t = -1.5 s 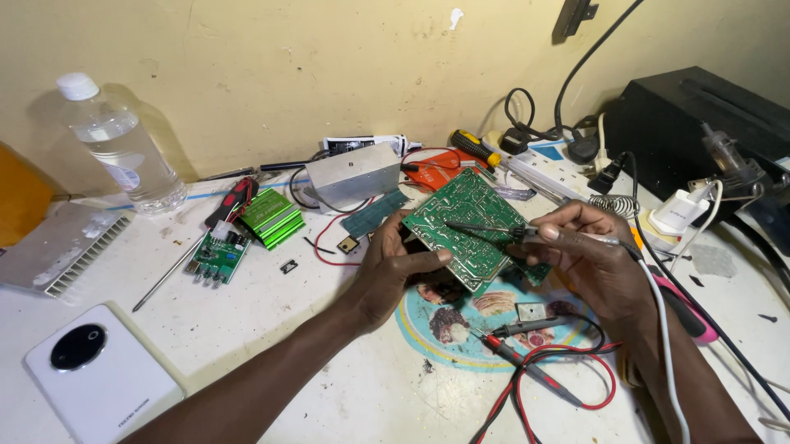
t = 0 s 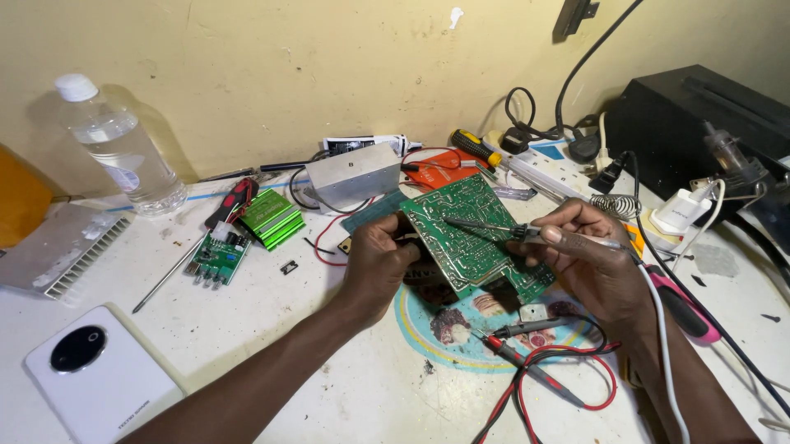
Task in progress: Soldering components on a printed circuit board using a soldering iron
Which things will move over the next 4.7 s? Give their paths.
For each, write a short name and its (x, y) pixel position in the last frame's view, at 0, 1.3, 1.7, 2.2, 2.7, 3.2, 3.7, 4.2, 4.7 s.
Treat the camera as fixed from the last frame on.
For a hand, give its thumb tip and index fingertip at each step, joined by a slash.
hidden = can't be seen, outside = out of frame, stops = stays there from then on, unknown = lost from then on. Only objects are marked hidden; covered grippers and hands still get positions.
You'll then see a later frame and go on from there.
soldering iron with clear handle: (543, 233) (540, 236) (536, 238) (534, 239) (537, 240) (539, 244) stops
left hand: (425, 254)/(434, 220) (426, 245)/(422, 211) (411, 260)/(421, 203) (412, 257)/(423, 218) (413, 259)/(425, 221) (418, 265)/(410, 220) (420, 269)/(420, 225) (409, 272)/(418, 230) (409, 270)/(420, 222)
right hand: (548, 235)/(547, 233) (542, 236)/(543, 235) (539, 238)/(538, 234) (535, 239)/(535, 233) (538, 240)/(536, 237) (541, 243)/(542, 241) (539, 244)/(538, 239) (536, 246)/(531, 236) (532, 246)/(530, 237)

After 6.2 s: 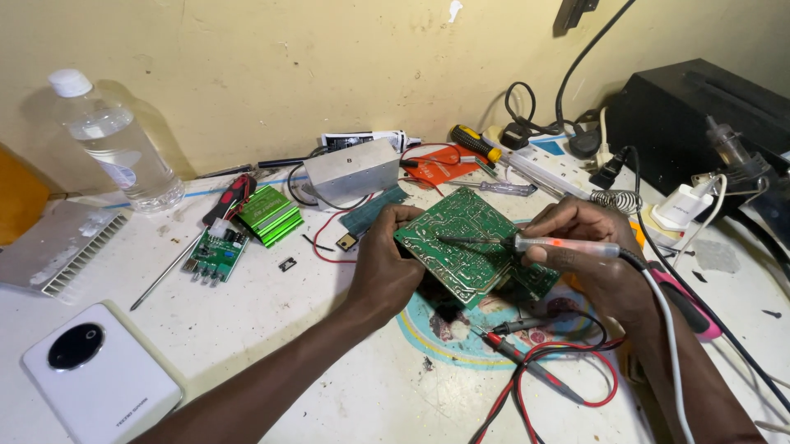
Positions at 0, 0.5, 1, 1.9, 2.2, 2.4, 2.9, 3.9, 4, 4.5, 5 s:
left hand: (415, 267)/(423, 219) (419, 263)/(426, 218) (412, 271)/(427, 222) (415, 264)/(418, 211) (407, 265)/(417, 220) (407, 268)/(415, 221) (423, 258)/(420, 213) (420, 264)/(419, 218) (427, 263)/(415, 227) (429, 241)/(424, 232) (428, 242)/(423, 233)

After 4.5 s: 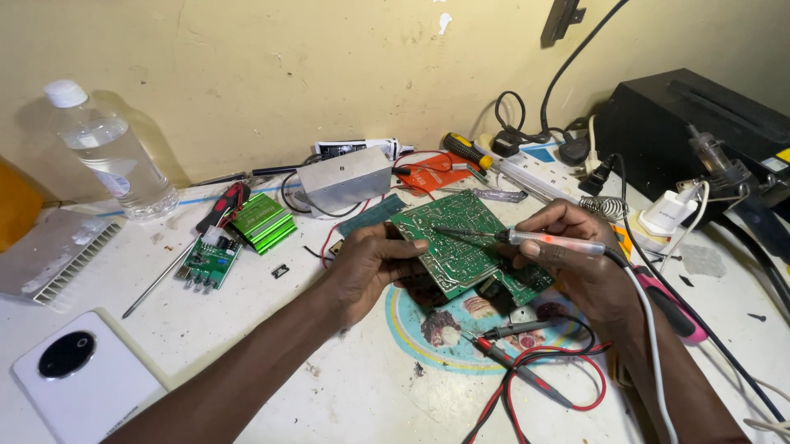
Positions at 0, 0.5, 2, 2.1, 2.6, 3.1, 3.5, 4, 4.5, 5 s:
large green printed circuit board: (462, 244) (460, 245) (467, 249) (467, 251) (463, 293) (429, 227) (430, 226) (427, 224) (422, 220) (421, 218)
soldering iron with clear handle: (530, 239) (524, 240) (535, 236) (538, 234) (581, 211) (567, 212) (503, 251) (491, 261) (478, 264) (473, 267)
left hand: (421, 247)/(417, 238) (421, 248)/(416, 238) (419, 218)/(420, 220) (413, 207)/(415, 226) (426, 245)/(434, 240) (386, 198)/(393, 173) (384, 199)/(387, 170) (381, 198)/(378, 170) (373, 196)/(368, 172) (374, 196)/(367, 170)
right hand: (524, 248)/(522, 228) (521, 251)/(519, 231) (539, 243)/(531, 229) (547, 243)/(540, 231) (576, 207)/(583, 200) (557, 205)/(568, 207) (496, 254)/(503, 242) (477, 264)/(484, 249) (470, 269)/(478, 252) (468, 271)/(477, 255)

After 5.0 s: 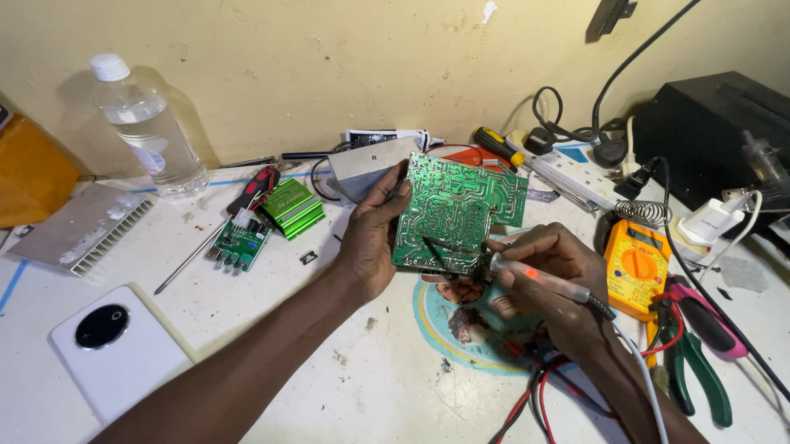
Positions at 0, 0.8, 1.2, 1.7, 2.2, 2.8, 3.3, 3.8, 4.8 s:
soldering iron with clear handle: (512, 268) (514, 268) (515, 272) (591, 239) (543, 275) (505, 291) (504, 292) (510, 282) (556, 266)
right hand: (507, 271)/(516, 256) (503, 266)/(509, 254) (505, 276)/(513, 269) (582, 234)/(593, 244) (533, 270)/(541, 269) (493, 290)/(490, 283) (491, 292)/(491, 287) (497, 280)/(497, 285) (542, 258)/(549, 258)

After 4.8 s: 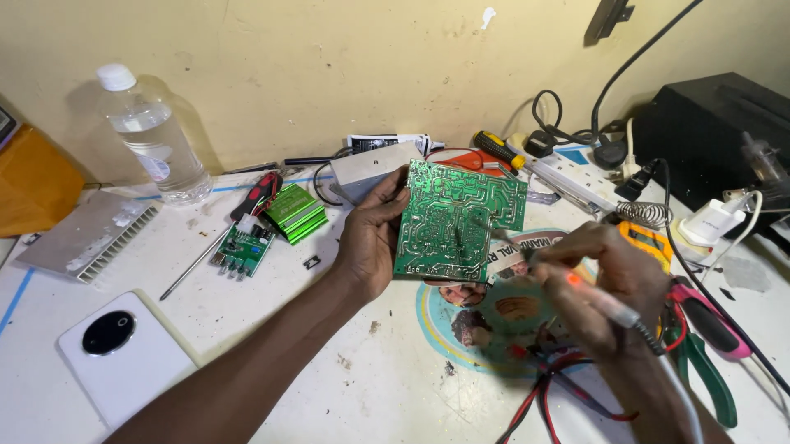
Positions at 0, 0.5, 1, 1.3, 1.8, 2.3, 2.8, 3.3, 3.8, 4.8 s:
soldering iron with clear handle: (558, 269) (512, 293) (507, 294) (508, 294) (509, 291) (593, 251) (524, 275) (521, 277) (525, 273) (524, 270)
right hand: (544, 261)/(550, 261) (497, 289)/(495, 285) (495, 294)/(494, 284) (495, 290)/(495, 285) (495, 288)/(496, 282) (575, 239)/(585, 237) (508, 281)/(510, 273) (506, 283)/(510, 273) (507, 276)/(514, 269) (512, 276)/(518, 259)

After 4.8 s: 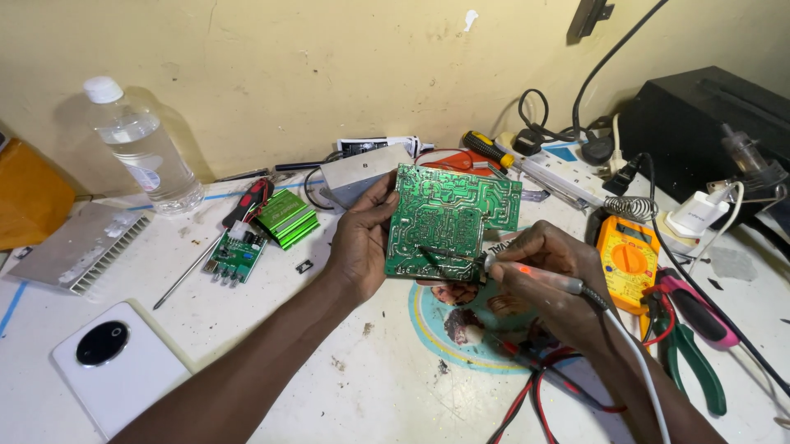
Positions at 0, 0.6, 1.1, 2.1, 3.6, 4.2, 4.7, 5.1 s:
soldering iron with clear handle: (511, 266) (607, 232) (592, 241) (501, 283) (498, 281) (512, 274) (503, 278) (502, 275)
right hand: (499, 272)/(505, 256) (590, 224)/(599, 228) (579, 217)/(589, 222) (483, 280)/(491, 276) (481, 279)/(489, 278) (501, 278)/(505, 255) (491, 282)/(497, 254) (485, 286)/(491, 255)

